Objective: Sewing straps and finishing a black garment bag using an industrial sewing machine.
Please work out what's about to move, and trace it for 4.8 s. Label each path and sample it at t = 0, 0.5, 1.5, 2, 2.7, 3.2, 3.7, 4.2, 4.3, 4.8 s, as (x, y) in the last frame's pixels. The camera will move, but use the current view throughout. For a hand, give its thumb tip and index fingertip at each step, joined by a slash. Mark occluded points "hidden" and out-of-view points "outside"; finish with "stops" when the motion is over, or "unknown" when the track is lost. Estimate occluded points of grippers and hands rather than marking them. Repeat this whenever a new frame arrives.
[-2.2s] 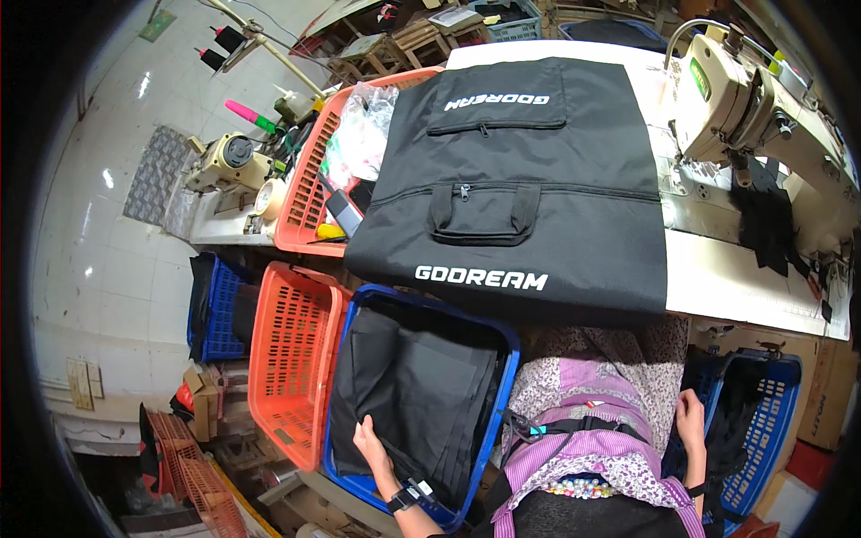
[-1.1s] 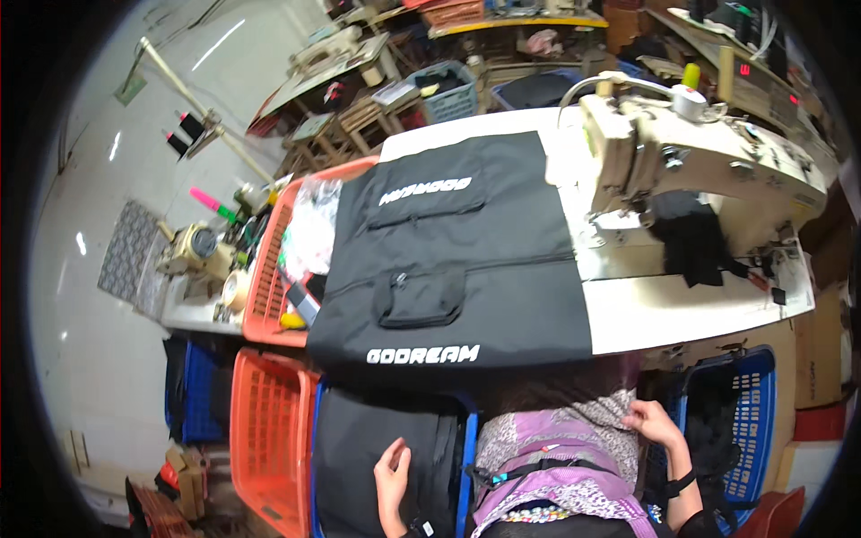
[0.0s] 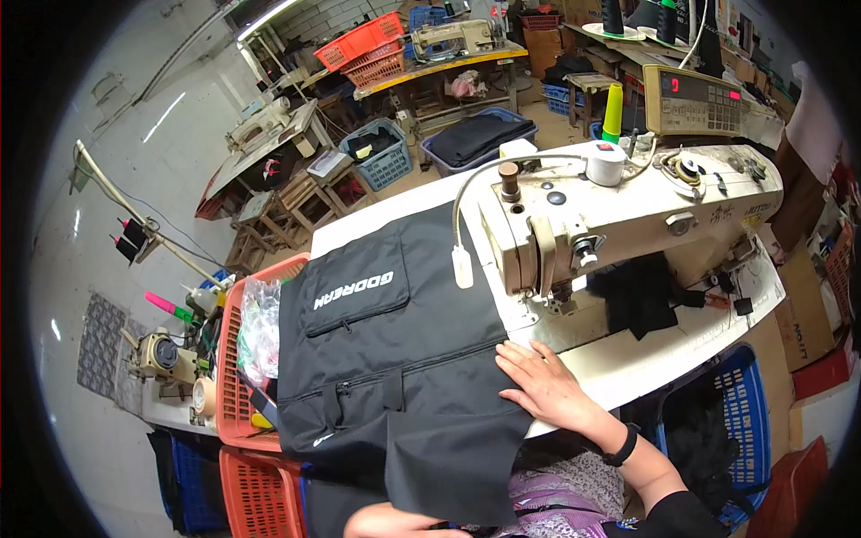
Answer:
black GODREAM garment bag: (397, 370) (404, 369) (432, 352) (410, 349) (416, 354) (413, 344) stops
long black strap with buckle: hidden hidden hidden hidden (643, 439) (706, 464) (606, 468) (576, 454) (577, 454) (650, 461)
left hand: outside/(460, 534) (444, 491)/(471, 441) (483, 458)/(489, 379) (465, 453)/(470, 395) (539, 429)/(551, 402) (642, 448)/(663, 436) (576, 474)/(586, 458) (548, 469)/(552, 455) (548, 475)/(553, 461) (476, 530)/(489, 511)
right hand: (506, 395)/(502, 361) (510, 406)/(507, 361) (551, 451)/(542, 429) (671, 443)/(670, 442) (643, 429)/(648, 430) (697, 467)/(705, 454) (618, 497)/(615, 482) (586, 477)/(580, 440) (593, 478)/(584, 440) (712, 438)/(720, 430)

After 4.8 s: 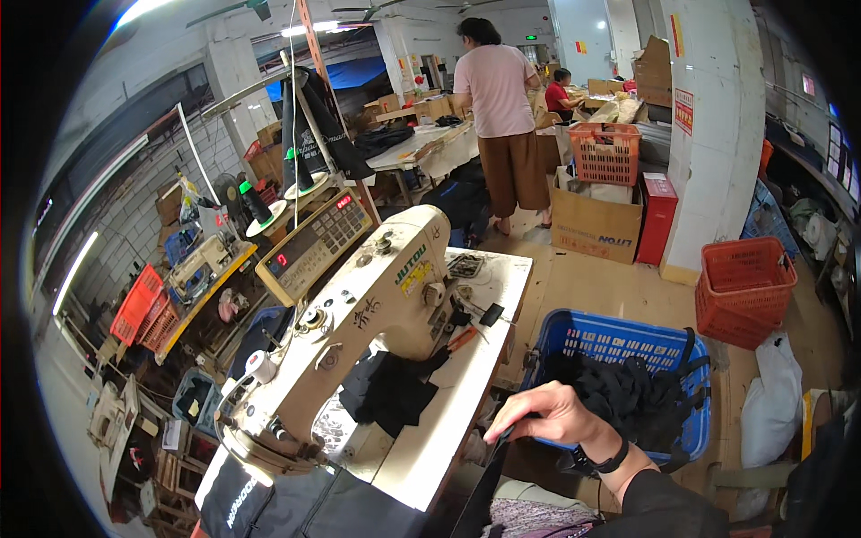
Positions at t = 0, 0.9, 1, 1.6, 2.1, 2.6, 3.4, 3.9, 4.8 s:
long black strap with buckle: (484, 491) (469, 519) outside outside outside outside outside stops
left hand: outside outside outside outside outside (378, 514)/(356, 501) (377, 517)/(360, 510) (371, 516)/(362, 513) (366, 520)/(358, 520)
right hand: (504, 440)/(495, 434) (510, 431)/(500, 435) (497, 417)/(491, 416) (402, 480)/(390, 483) (383, 492)/(374, 494) (393, 451)/(388, 443) (377, 507)/(373, 499) (375, 494)/(375, 488) (374, 511)/(372, 507)

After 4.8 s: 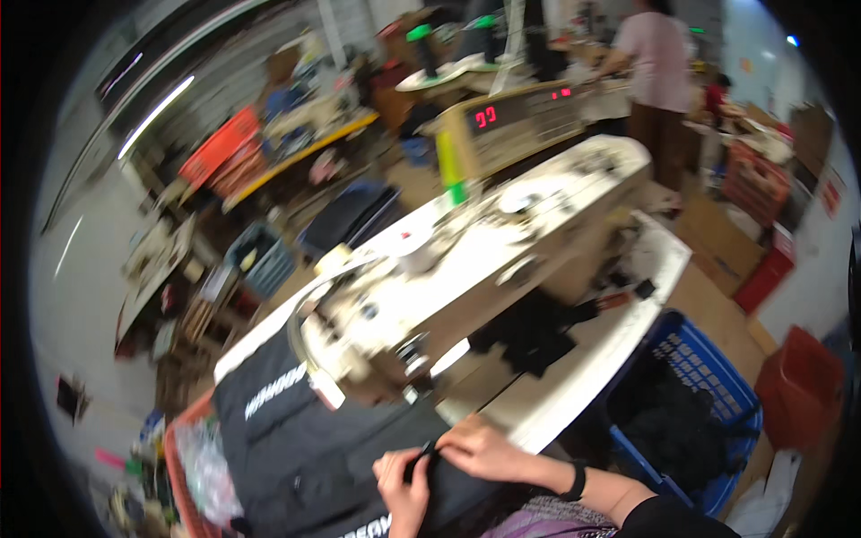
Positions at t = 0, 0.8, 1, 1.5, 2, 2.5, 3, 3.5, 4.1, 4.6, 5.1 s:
long black strap with buckle: (330, 503) (402, 452) (402, 452) (405, 453) (337, 498) (339, 500) (335, 497) (336, 498) (338, 511) (363, 506) (332, 466)
short black webbing piece: (436, 445) (428, 446) (428, 446) (430, 448) (443, 446) (449, 449) (449, 448) (445, 447) (457, 446) (473, 419) (437, 423)
left hand: (428, 458)/(421, 455) (424, 456)/(421, 450) (426, 457)/(422, 451) (425, 458)/(421, 452) (432, 456)/(420, 448) (438, 465)/(434, 453) (441, 463)/(433, 450) (434, 458)/(428, 450) (423, 481)/(405, 476) outside (262, 486)/(245, 467)
right hand: (445, 452)/(445, 446) (434, 448)/(436, 443) (433, 449)/(434, 443) (436, 450)/(434, 443) (454, 455)/(449, 447) (452, 458)/(453, 445) (455, 458)/(458, 449) (454, 457)/(448, 438) (459, 442)/(460, 436) (478, 417)/(478, 411) (447, 417)/(453, 413)

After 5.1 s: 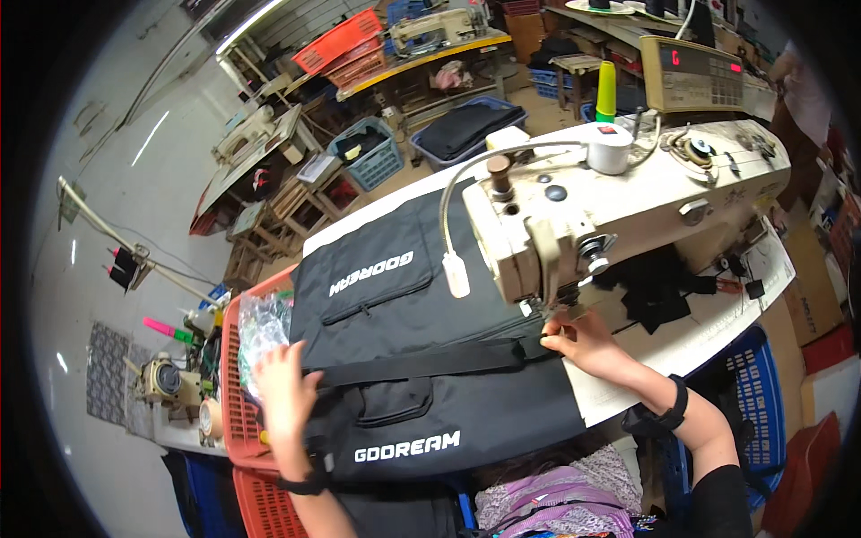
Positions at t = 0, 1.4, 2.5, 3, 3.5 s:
long black strap with buckle: (410, 364) (398, 367) (387, 362) stops
left hand: (324, 371)/(311, 347) (516, 356)/(506, 351) (515, 343)/(498, 340) stops
right hand: (548, 344)/(554, 342) (550, 404)/(546, 382) (544, 408)/(540, 384) unknown

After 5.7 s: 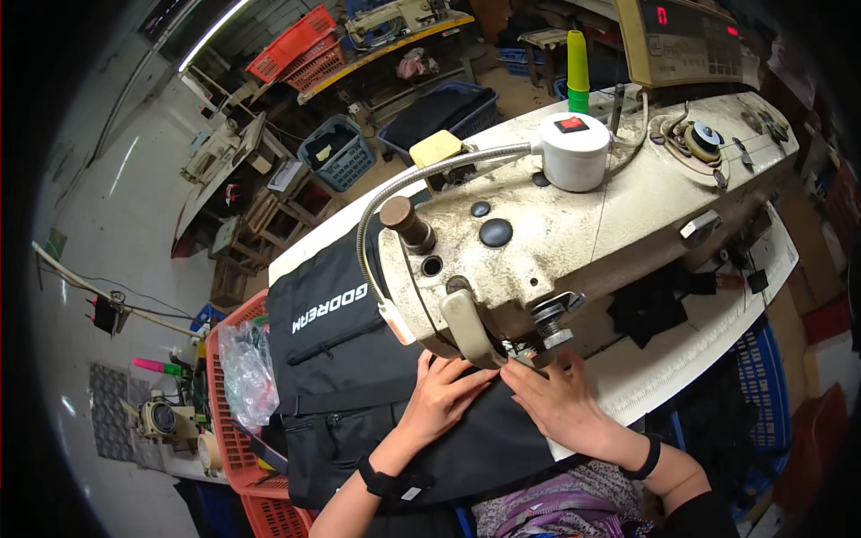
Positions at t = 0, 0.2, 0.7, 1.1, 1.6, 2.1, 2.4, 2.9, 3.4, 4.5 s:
black GODREAM garment bag: (383, 387) (382, 380) (381, 375) (379, 370) (377, 368) (376, 363) (374, 362) (374, 362) (388, 373) (418, 404)
long black strap with buckle: (361, 398) (358, 391) (356, 385) (353, 381) (353, 376) (352, 371) (351, 367) (349, 365) (329, 397) (405, 457)
left hand: (482, 388)/(493, 371) (481, 376)/(496, 359) (477, 369)/(489, 352) (478, 372)/(486, 358) (477, 372)/(485, 359) (477, 368)/(485, 353) (466, 359)/(471, 344) (460, 351)/(463, 326) (432, 402)/(400, 335) (403, 435)/(358, 387)
right hand: (522, 399)/(508, 374) (534, 389)/(510, 360) (537, 390)/(512, 368) (538, 394)/(515, 379) (539, 397)/(511, 385) (538, 392)/(511, 381) (539, 388)/(510, 374) (540, 387)/(510, 371) (520, 440)/(513, 403) (523, 441)/(507, 414)

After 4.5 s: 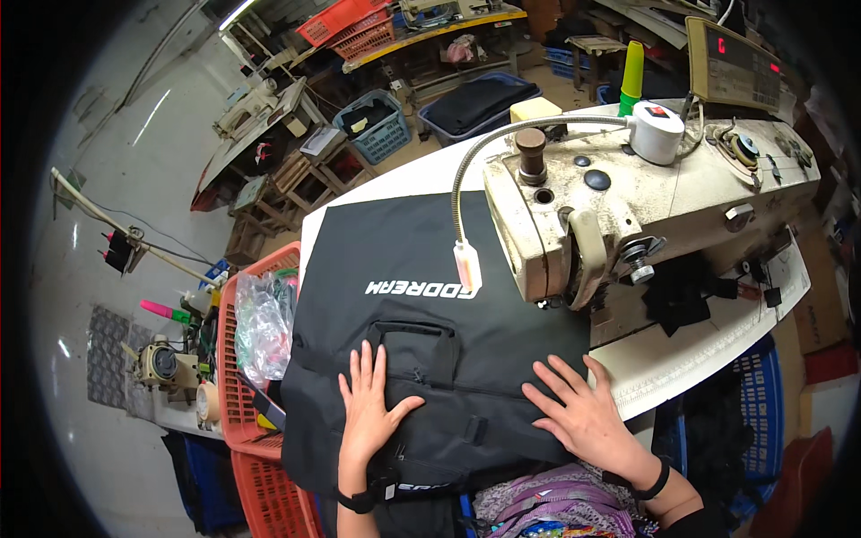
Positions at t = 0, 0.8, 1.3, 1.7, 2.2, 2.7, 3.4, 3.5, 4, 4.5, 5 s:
black GODREAM garment bag: (444, 370) (426, 353) (421, 357) (426, 357) (424, 354) (422, 351) (423, 350) (424, 350) (423, 349) (422, 340) (423, 328)
long black strap with buckle: (424, 424) (377, 394) (379, 398) (403, 384) (397, 392) (403, 387) (404, 385) (405, 386) (406, 384) (402, 371) (399, 353)
left hand: (422, 403)/(382, 349) (485, 406)/(470, 349) (507, 436)/(493, 399) (401, 380)/(391, 372) (516, 380)/(511, 364) (528, 347)/(523, 338) (527, 347)/(519, 335) (527, 347)/(519, 335) (522, 383)/(535, 356) (519, 377)/(532, 344) (519, 357)/(532, 327)
right hand: (545, 417)/(534, 387) (612, 324)/(614, 289) (542, 421)/(532, 396) (559, 420)/(553, 397) (546, 428)/(546, 400) (548, 420)/(546, 402) (552, 416)/(547, 397) (556, 404)/(548, 383) (566, 392)/(549, 364) (565, 380)/(548, 349) (560, 363)/(543, 327)

